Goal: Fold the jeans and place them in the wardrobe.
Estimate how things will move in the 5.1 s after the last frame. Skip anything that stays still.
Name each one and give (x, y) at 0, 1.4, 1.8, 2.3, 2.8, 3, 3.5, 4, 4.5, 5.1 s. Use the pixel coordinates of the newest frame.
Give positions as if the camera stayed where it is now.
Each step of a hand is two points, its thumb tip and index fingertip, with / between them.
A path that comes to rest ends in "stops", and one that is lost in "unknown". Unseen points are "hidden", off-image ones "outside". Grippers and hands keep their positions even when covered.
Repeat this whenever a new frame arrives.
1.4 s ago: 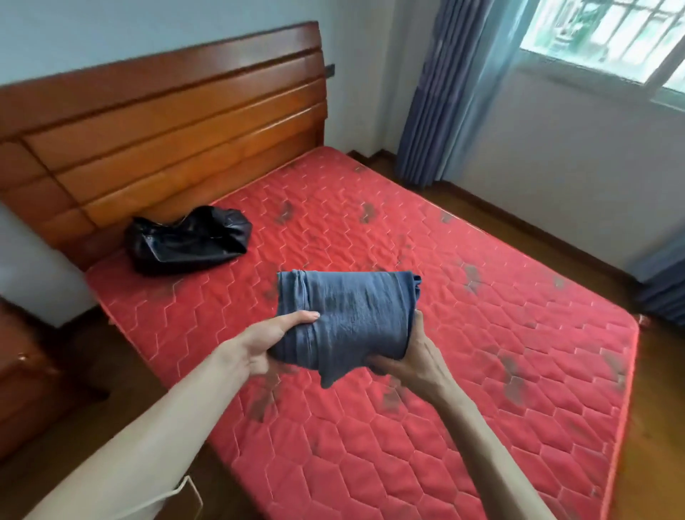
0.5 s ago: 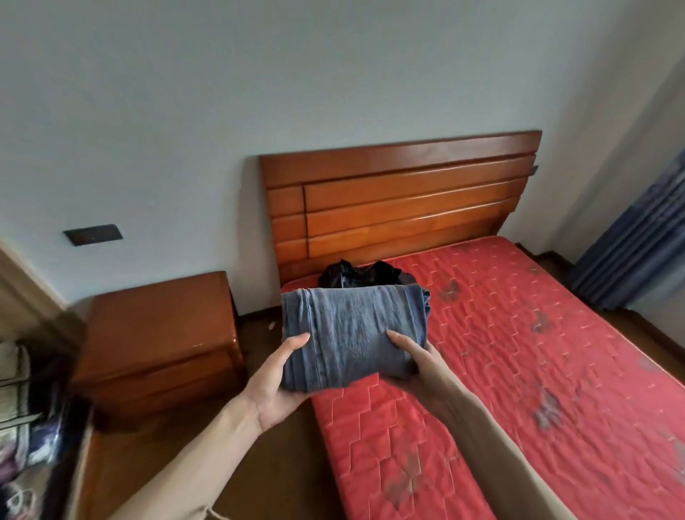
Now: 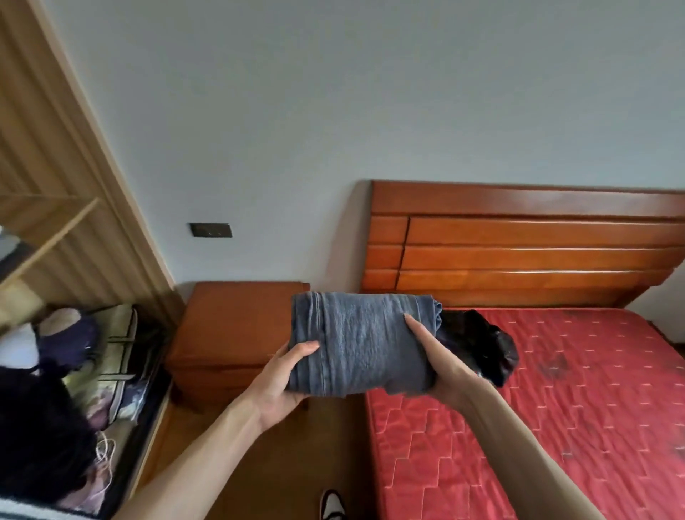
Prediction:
folded blue jeans: (364, 343) (78, 240) outside outside outside outside outside outside outside outside
left hand: (319, 346)/(322, 333) (10, 247)/(38, 256) outside outside outside outside outside outside outside outside
right hand: (403, 317)/(392, 338) (104, 206)/(107, 194) (18, 194)/(21, 184) outside outside outside outside outside outside outside

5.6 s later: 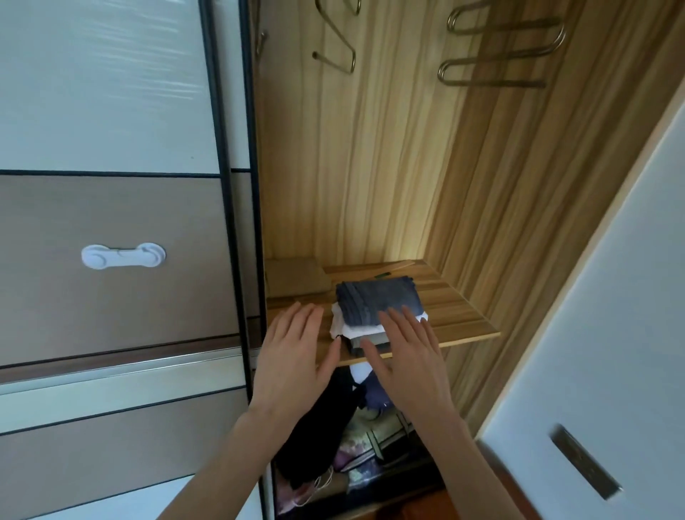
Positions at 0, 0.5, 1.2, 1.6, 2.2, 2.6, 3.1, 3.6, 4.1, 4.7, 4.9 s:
white and taupe sliding wardrobe door with a white latch: (70, 273) (70, 273) (43, 278) (73, 279) (149, 276) (183, 273) (244, 269) (303, 263) (344, 263) (381, 260) (385, 262)
left hand: (333, 339)/(316, 313) (156, 392)/(126, 354) outside outside (109, 309)/(91, 264) (165, 302)/(145, 258) (256, 297)/(251, 254) (276, 303)/(264, 261) (314, 300)/(311, 260) (342, 294)/(346, 256) (345, 293)/(351, 256)
right hand: (368, 338)/(384, 318) (245, 365)/(271, 313) (4, 324)/(11, 272) (34, 317)/(33, 270) (153, 306)/(163, 263) (226, 299)/(236, 258) (311, 289)/(327, 252) (329, 271)/(348, 232) (358, 270)/(377, 233) (399, 270)/(421, 234) (409, 269)/(428, 234)

